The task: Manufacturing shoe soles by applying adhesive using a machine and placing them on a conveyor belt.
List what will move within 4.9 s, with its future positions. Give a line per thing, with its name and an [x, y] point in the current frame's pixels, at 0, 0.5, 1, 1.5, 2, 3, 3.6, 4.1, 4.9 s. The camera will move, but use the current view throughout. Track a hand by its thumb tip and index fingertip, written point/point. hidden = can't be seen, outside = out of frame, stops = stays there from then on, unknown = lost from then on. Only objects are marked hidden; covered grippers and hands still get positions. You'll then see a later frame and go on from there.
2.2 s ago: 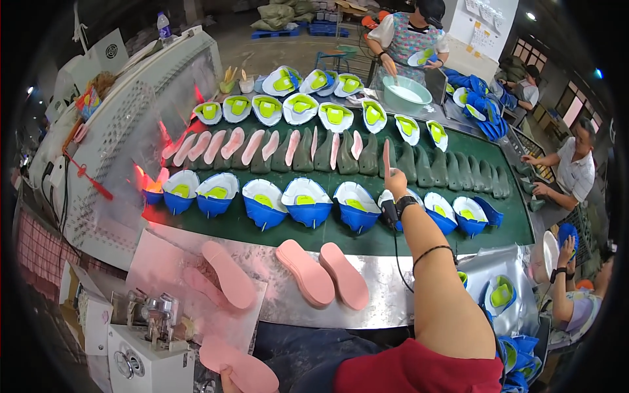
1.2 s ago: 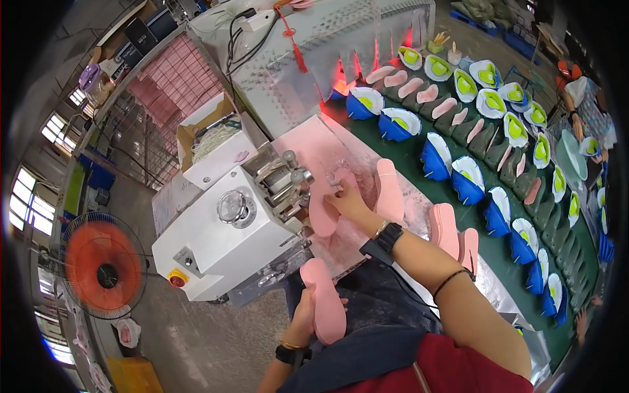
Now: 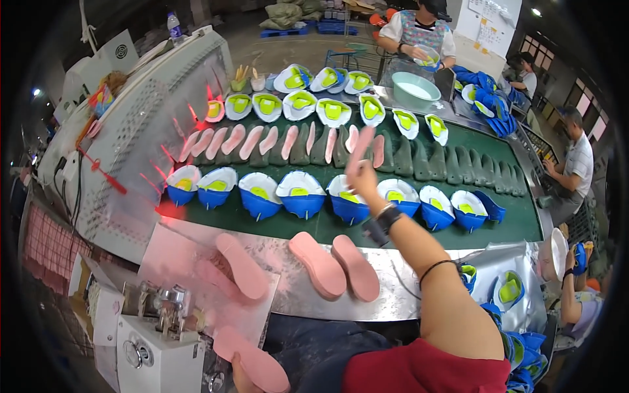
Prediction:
pink insole: [360, 152] [391, 148] [383, 150] stops
pink insole: hidden hidden hidden [240, 324] [185, 285] [305, 169] [400, 158] stops
pink insole: hidden hidden hidden hidden hidden hidden hidden [238, 316] [200, 297]
stack of pink insoles: [251, 360] [254, 355] [264, 348] [248, 357] [262, 376] [256, 368] [266, 357] [265, 370] [268, 379]
left hand: [236, 356]/[252, 350] [238, 353]/[254, 348] [254, 355]/[259, 346] [234, 352]/[248, 342] [244, 370]/[261, 359] [240, 363]/[254, 355] [252, 358]/[267, 352] [246, 360]/[262, 353] [251, 374]/[259, 365]
right hand: [349, 169]/[356, 168] [381, 166]/[382, 163] [326, 178]/[324, 173] [250, 326]/[250, 319] [204, 290]/[207, 275] [305, 189]/[309, 188] [373, 171]/[373, 165] [239, 305]/[237, 301] [206, 285]/[212, 282]

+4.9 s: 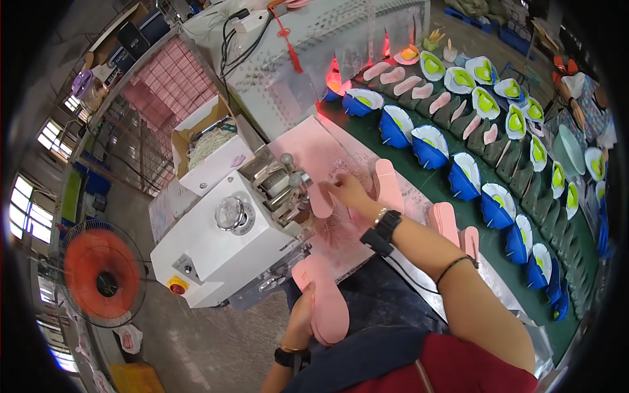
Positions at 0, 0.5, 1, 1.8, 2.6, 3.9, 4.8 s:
pink insole: [318, 192] [445, 139] [539, 192] [534, 187] stops
pink insole: hidden hidden hidden [343, 213] [318, 163] [539, 204] [539, 204]
pink insole: hidden hidden hidden hidden hidden [369, 278] [350, 176]
stack of pink insoles: [321, 298] [322, 294] [339, 279] [333, 302] [321, 304] [347, 287] [334, 313]
left hand: [312, 284]/[322, 281] [314, 285]/[319, 278] [328, 275]/[337, 277] [322, 280]/[344, 283] [311, 289]/[323, 287] [352, 280]/[360, 276] [324, 294]/[344, 292]
right hand: [327, 186]/[331, 187] [438, 156]/[437, 162] [533, 203]/[535, 199] [345, 205]/[347, 192] [322, 179]/[330, 181] [400, 260]/[399, 252] [363, 189]/[369, 176]

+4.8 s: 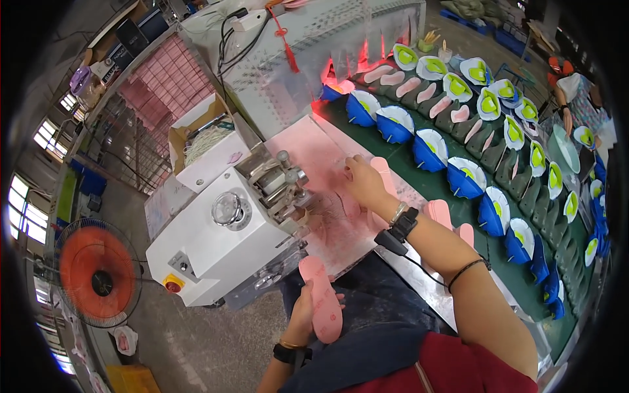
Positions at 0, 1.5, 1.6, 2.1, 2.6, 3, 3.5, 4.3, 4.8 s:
pink insole: [329, 167] [533, 194] stops
pink insole: hidden hidden hidden [345, 217] [338, 171] [338, 155] [531, 193] [537, 208] [537, 208]
pink insole: hidden hidden hidden hidden hidden hidden hidden [368, 275] [333, 210]
stack of pink insoles: [321, 299] [341, 283] [342, 282] [324, 298] [328, 304] [320, 308] [328, 290] [346, 284] [334, 306]
left hand: [310, 279]/[331, 278] [335, 273]/[343, 270] [338, 271]/[344, 264] [311, 277]/[334, 276] [317, 284]/[339, 284] [313, 291]/[329, 293] [321, 280]/[333, 280] [352, 278]/[355, 271] [320, 283]/[344, 284]
right hand: [342, 178]/[347, 166] [457, 196]/[457, 190] [434, 208]/[433, 202] [343, 212]/[347, 201] [350, 183]/[354, 169] [322, 176]/[330, 179] [519, 205]/[522, 203] [384, 269]/[389, 268] [336, 203]/[343, 191]

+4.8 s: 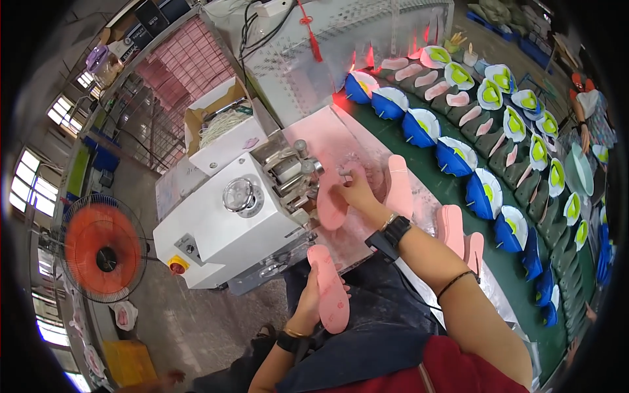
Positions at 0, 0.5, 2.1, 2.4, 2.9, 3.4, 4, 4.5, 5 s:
pink insole: [331, 195] [343, 187] [543, 205] stops
pink insole: hidden hidden hidden [352, 218] [336, 178] [331, 171] [533, 205] [544, 228] [544, 228]
pink insole: hidden hidden hidden [335, 256] [329, 275] [324, 284] [335, 276] [335, 275] [345, 252]
stack of pink insoles: [328, 289] [341, 279] [344, 266] hidden hidden hidden hidden hidden hidden
left hand: [315, 264]/[339, 267] [331, 259]/[353, 261] [344, 256]/[349, 250] [332, 243]/[341, 239] [315, 252]/[341, 255] [308, 259]/[338, 264] [328, 251]/[336, 242] [322, 256]/[342, 249] [326, 249]/[338, 246]
right hand: [335, 187]/[342, 176] [352, 164]/[360, 168] [467, 196]/[469, 199] [356, 234]/[352, 232] [343, 180]/[349, 170] [333, 174]/[340, 178] [519, 214]/[523, 214] [532, 216]/[540, 213] [353, 240]/[355, 238]

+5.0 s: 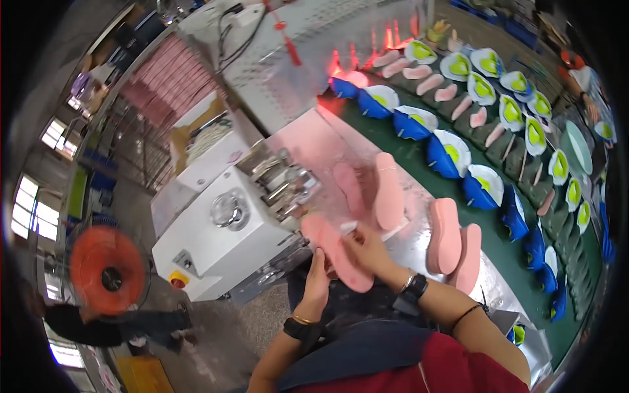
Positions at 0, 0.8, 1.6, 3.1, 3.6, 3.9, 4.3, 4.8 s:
pink insole: [336, 252] [324, 193] [555, 202] [550, 202] stops
stack of pink insoles: [468, 257] [468, 257] [468, 257] [492, 259] [356, 265] [327, 276] [330, 283] [331, 303]
pink insole: hidden hidden hidden hidden hidden hidden [345, 274] [347, 212]
left hand: [318, 251]/[331, 246] [313, 278]/[327, 275] [332, 272]/[344, 268] [452, 298]/[452, 302] [345, 252]/[372, 242] [320, 261]/[332, 253] [333, 266]/[339, 260] [327, 291]/[342, 283]
right hand: [344, 238]/[346, 237] [337, 179]/[344, 174] [543, 208]/[544, 209] [493, 257]/[488, 266] [369, 260]/[362, 273] [331, 284]/[341, 252] [350, 284]/[342, 261] [343, 203]/[350, 184]

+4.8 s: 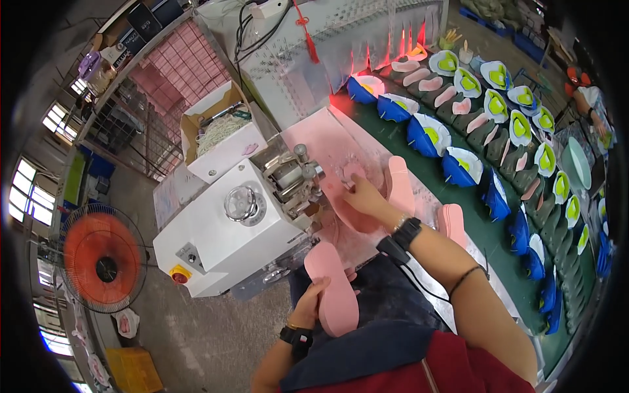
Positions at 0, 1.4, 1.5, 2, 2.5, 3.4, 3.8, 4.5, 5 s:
pink insole: [531, 189] [531, 189] [531, 189] [531, 181] [526, 176] stops
stack of pink insoles: [331, 289] [332, 277] [333, 273] [329, 276] [334, 276] [336, 294] [341, 295] [342, 300] [334, 305]
pink insole: [346, 203] [547, 212] [551, 223] [543, 210] stops
pink insole: hidden hidden hidden hidden hidden hidden [360, 259] [364, 173] [380, 140]
left hand: [328, 277]/[341, 270] [320, 272]/[333, 270] [322, 271]/[332, 268] [323, 271]/[328, 267] [324, 272]/[334, 271] [331, 285]/[335, 277] [335, 283]/[339, 276] [333, 295]/[340, 288] [320, 299]/[330, 295]
right hand: [342, 194]/[349, 177] [539, 219]/[539, 222] [543, 231]/[544, 234] [510, 192]/[514, 192] [480, 182]/[482, 175] [346, 256]/[351, 252] [361, 247]/[361, 238] [378, 191]/[382, 180] [355, 162]/[356, 171]

